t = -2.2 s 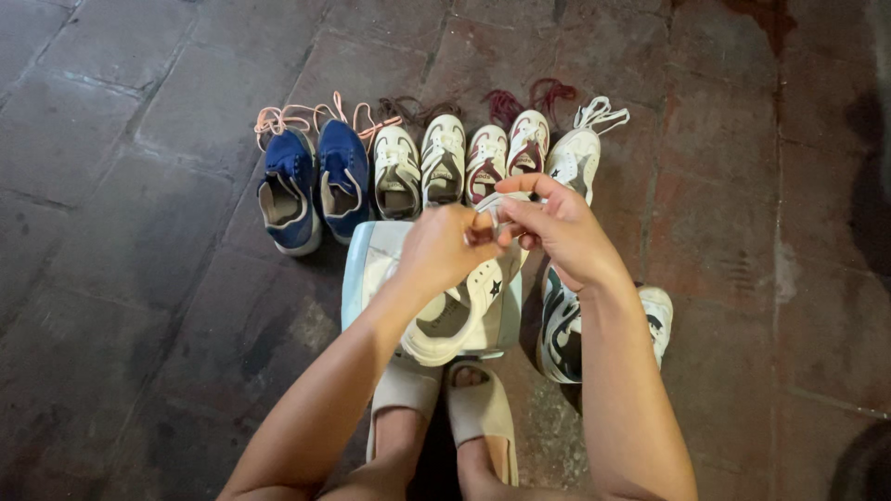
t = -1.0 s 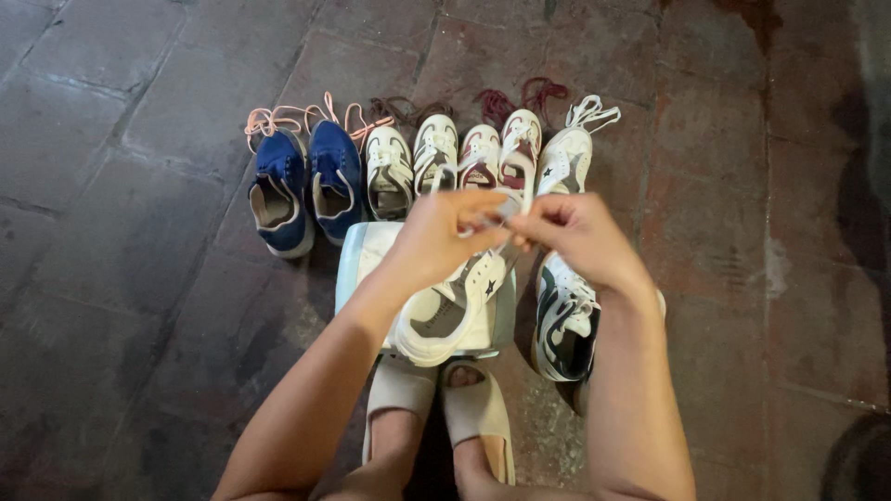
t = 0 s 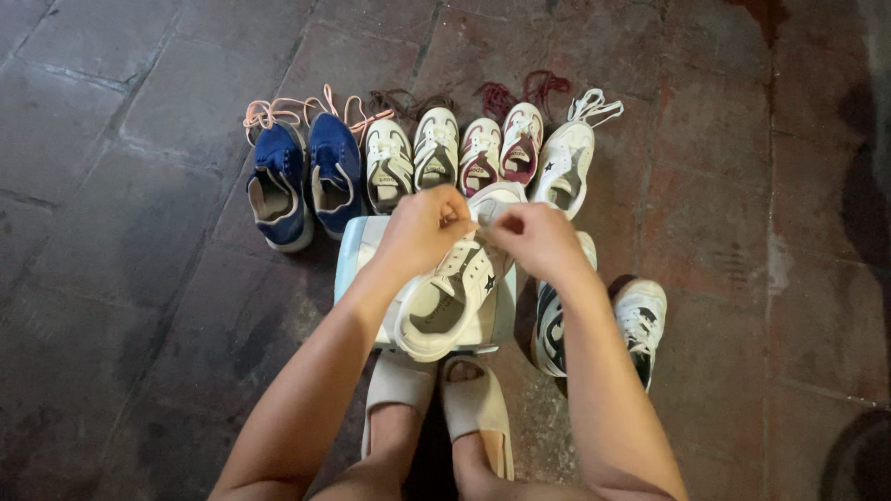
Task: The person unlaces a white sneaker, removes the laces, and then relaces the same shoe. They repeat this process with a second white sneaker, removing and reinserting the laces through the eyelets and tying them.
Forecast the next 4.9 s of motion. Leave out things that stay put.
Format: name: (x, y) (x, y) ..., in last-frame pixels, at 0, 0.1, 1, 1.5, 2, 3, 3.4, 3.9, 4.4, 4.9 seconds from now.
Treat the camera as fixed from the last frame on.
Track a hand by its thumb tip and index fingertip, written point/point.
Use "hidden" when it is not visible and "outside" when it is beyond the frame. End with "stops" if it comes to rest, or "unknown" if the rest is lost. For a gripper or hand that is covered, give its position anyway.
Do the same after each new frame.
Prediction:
white shoelace: (477, 228) (476, 224) (469, 229) (476, 210) (456, 226) (470, 214) (480, 204) (503, 194) (487, 208) (506, 209)
left hand: (470, 227)/(460, 218) (469, 219)/(458, 206) (466, 251)/(454, 230) (460, 264)/(453, 231) (437, 261)/(420, 230) (483, 241)/(474, 233) (480, 200)/(480, 208) (488, 239)/(480, 229) (488, 262)/(490, 209) (465, 235)/(460, 211)
right hand: (490, 232)/(498, 227) (486, 236)/(492, 232) (487, 224)/(485, 232) (482, 217)/(491, 206) (477, 235)/(478, 216) (484, 209)/(480, 215) (479, 236)/(481, 238) (533, 175)/(519, 184) (503, 201)/(503, 211) (570, 174)/(574, 193)

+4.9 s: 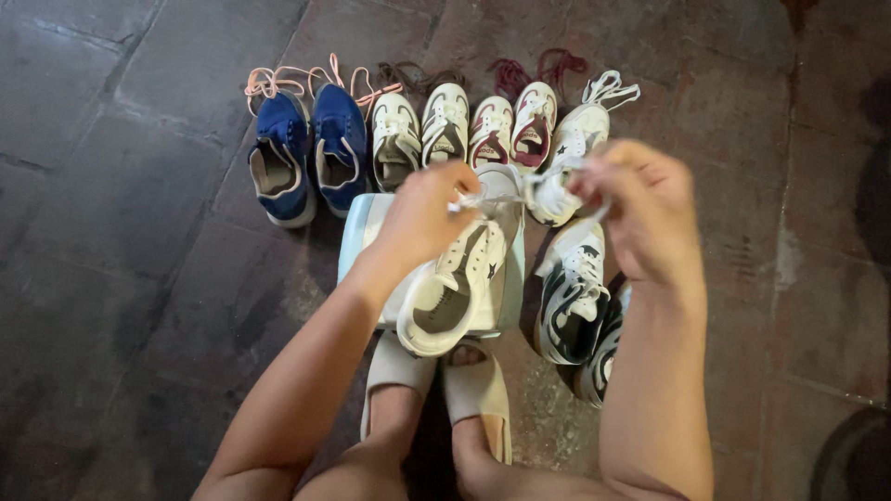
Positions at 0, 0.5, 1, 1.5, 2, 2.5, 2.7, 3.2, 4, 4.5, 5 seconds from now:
white shoelace: (526, 195) (482, 206) (473, 216) (472, 212) (476, 207) (498, 208) (513, 207) (471, 210) (461, 211) (496, 212) (459, 211)
left hand: (479, 220)/(475, 194) (461, 195)/(458, 191) (478, 247)/(465, 196) (467, 222)/(449, 213) (469, 232)/(448, 223) (462, 228)/(440, 222) (460, 227)/(439, 222) (459, 229)/(438, 233) (451, 240)/(435, 234) (441, 230)/(430, 232) (451, 239)/(431, 231)
right hand: (596, 161)/(599, 181) (517, 209)/(519, 203) (480, 228)/(484, 219) (487, 223)/(491, 220) (494, 218)/(497, 204) (529, 203)/(540, 203) (567, 194)/(575, 188) (482, 223)/(491, 217) (473, 231)/(481, 213) (555, 216)/(569, 209) (468, 232)/(475, 222)

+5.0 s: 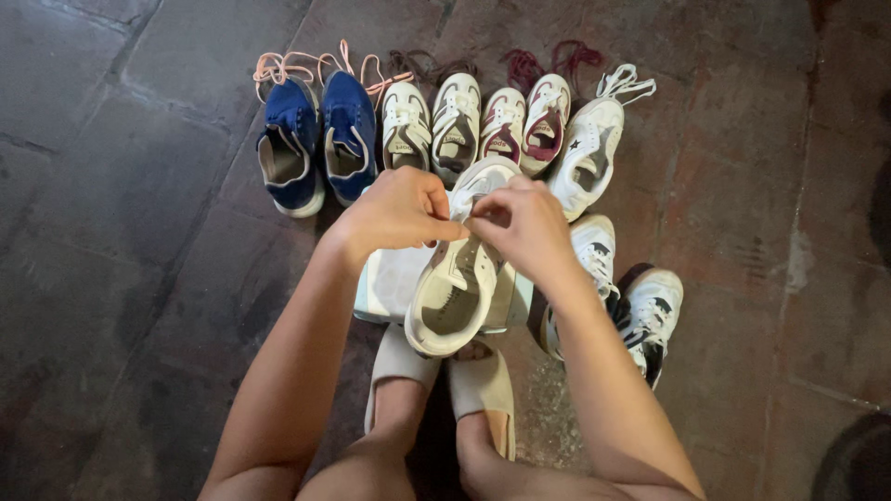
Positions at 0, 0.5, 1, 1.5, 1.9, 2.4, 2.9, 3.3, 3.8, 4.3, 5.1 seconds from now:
white shoelace: (466, 206) (493, 200) (479, 200) (474, 197) (489, 194) (486, 194) (475, 191) (456, 179) (494, 192) (483, 194) (483, 164)
left hand: (459, 235)/(438, 226) (459, 211)/(436, 207) (464, 198)/(455, 195) (463, 189)/(452, 185) (482, 239)/(479, 235) (495, 226)/(471, 233) (471, 203)/(474, 196) (421, 156)/(427, 160) (483, 213)/(476, 213) (477, 193)/(468, 198) (483, 187)/(481, 193)
right hand: (475, 228)/(482, 218) (571, 213)/(575, 206) (487, 233)/(498, 211) (484, 216)/(495, 205) (492, 205)/(506, 186) (480, 183)/(491, 165) (495, 191)/(495, 176) (497, 202)/(489, 203) (509, 169)/(509, 177) (490, 211)/(497, 204) (494, 182)/(497, 174)

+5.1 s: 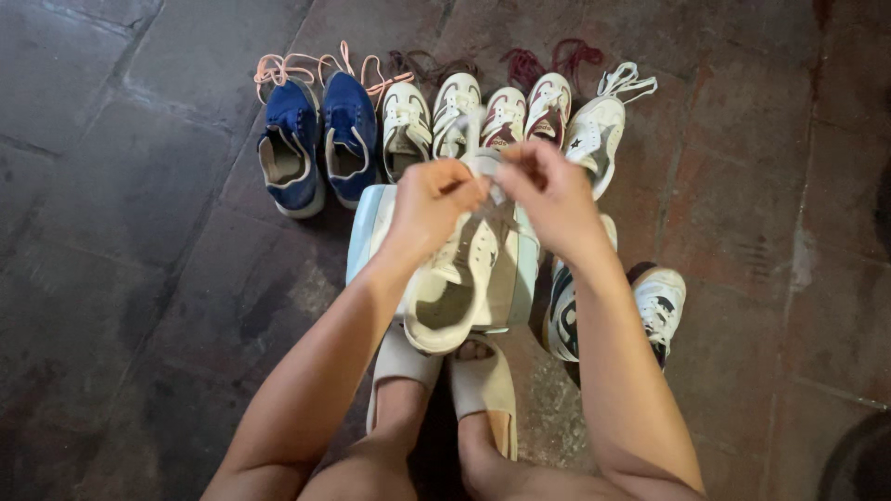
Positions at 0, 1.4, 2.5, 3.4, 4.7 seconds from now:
white shoelace: (482, 161) (543, 136) (475, 155) (466, 154) (458, 156)
left hand: (482, 185)/(480, 190) (458, 187)/(445, 188) (462, 139)/(463, 130) (456, 179)/(451, 161) (448, 116)/(451, 104)
right hand: (493, 180)/(496, 171) (581, 144)/(600, 125) (466, 182)/(471, 189) (459, 183)/(464, 177) (518, 187)/(529, 162)

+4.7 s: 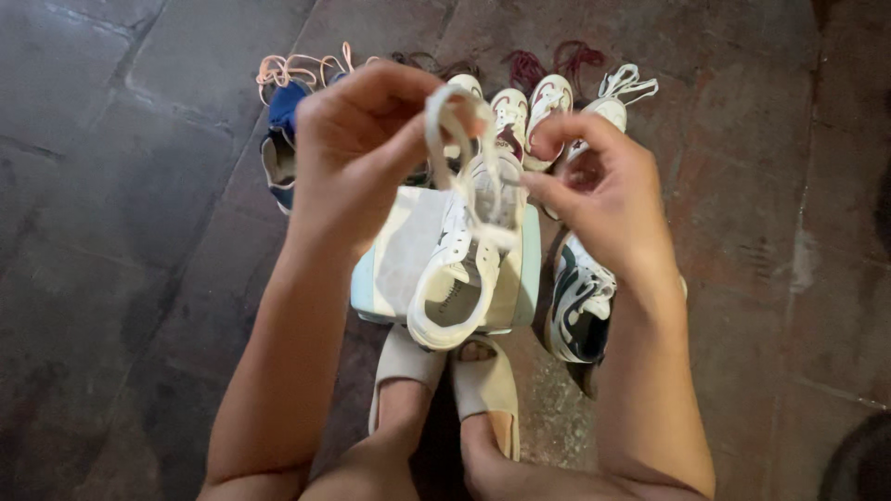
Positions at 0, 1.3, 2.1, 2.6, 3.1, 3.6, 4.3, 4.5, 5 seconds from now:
white sneaker with black star: (466, 250) (466, 250) (466, 250) (466, 250) (466, 250) (521, 223) (714, 183) (700, 154) (668, 178)
white shoelace: (462, 153) (714, 153) (633, 185) (712, 157) (583, 166) (548, 228) (761, 196) (746, 175) (744, 105)
left hand: (452, 113)/(455, 101) (467, 149)/(464, 137) (629, 173)/(638, 140) (647, 137)/(644, 105) (420, 285)/(406, 223) (484, 221)/(468, 212) (681, 200)/(677, 182) (672, 178)/(668, 160) (651, 197)/(642, 176)
right hand: (522, 186)/(533, 160) (787, 126)/(815, 107) (600, 216)/(659, 132) (675, 180)/(680, 179) (561, 194)/(560, 189) (521, 262)/(534, 264) (719, 216)/(733, 228) (713, 193)/(723, 204) (732, 111)/(730, 114)

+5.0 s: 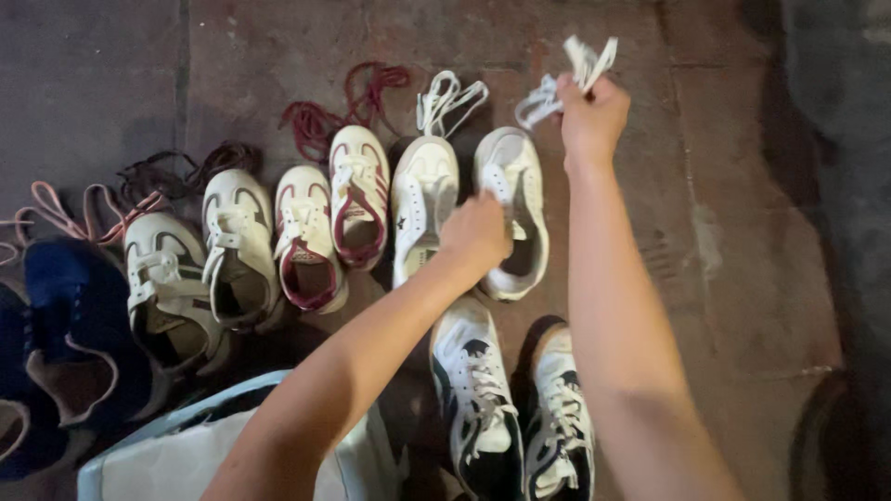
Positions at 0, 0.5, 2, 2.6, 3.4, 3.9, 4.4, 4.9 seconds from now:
white sneaker with black star: (511, 212) (506, 196) outside stops
white shoelace: (574, 75) (492, 117) stops
white sneaker with green stripes: (476, 401) (476, 401) (326, 460) outside outside outside outside outside
left hand: (506, 228)/(488, 200) (501, 203)/(490, 185) outside outside outside outside outside outside/(191, 485)
right hand: (564, 83)/(564, 85) (531, 153)/(533, 141) (377, 477)/(414, 446) outside/(341, 496) outside/(284, 475) outside/(270, 497) outside outside

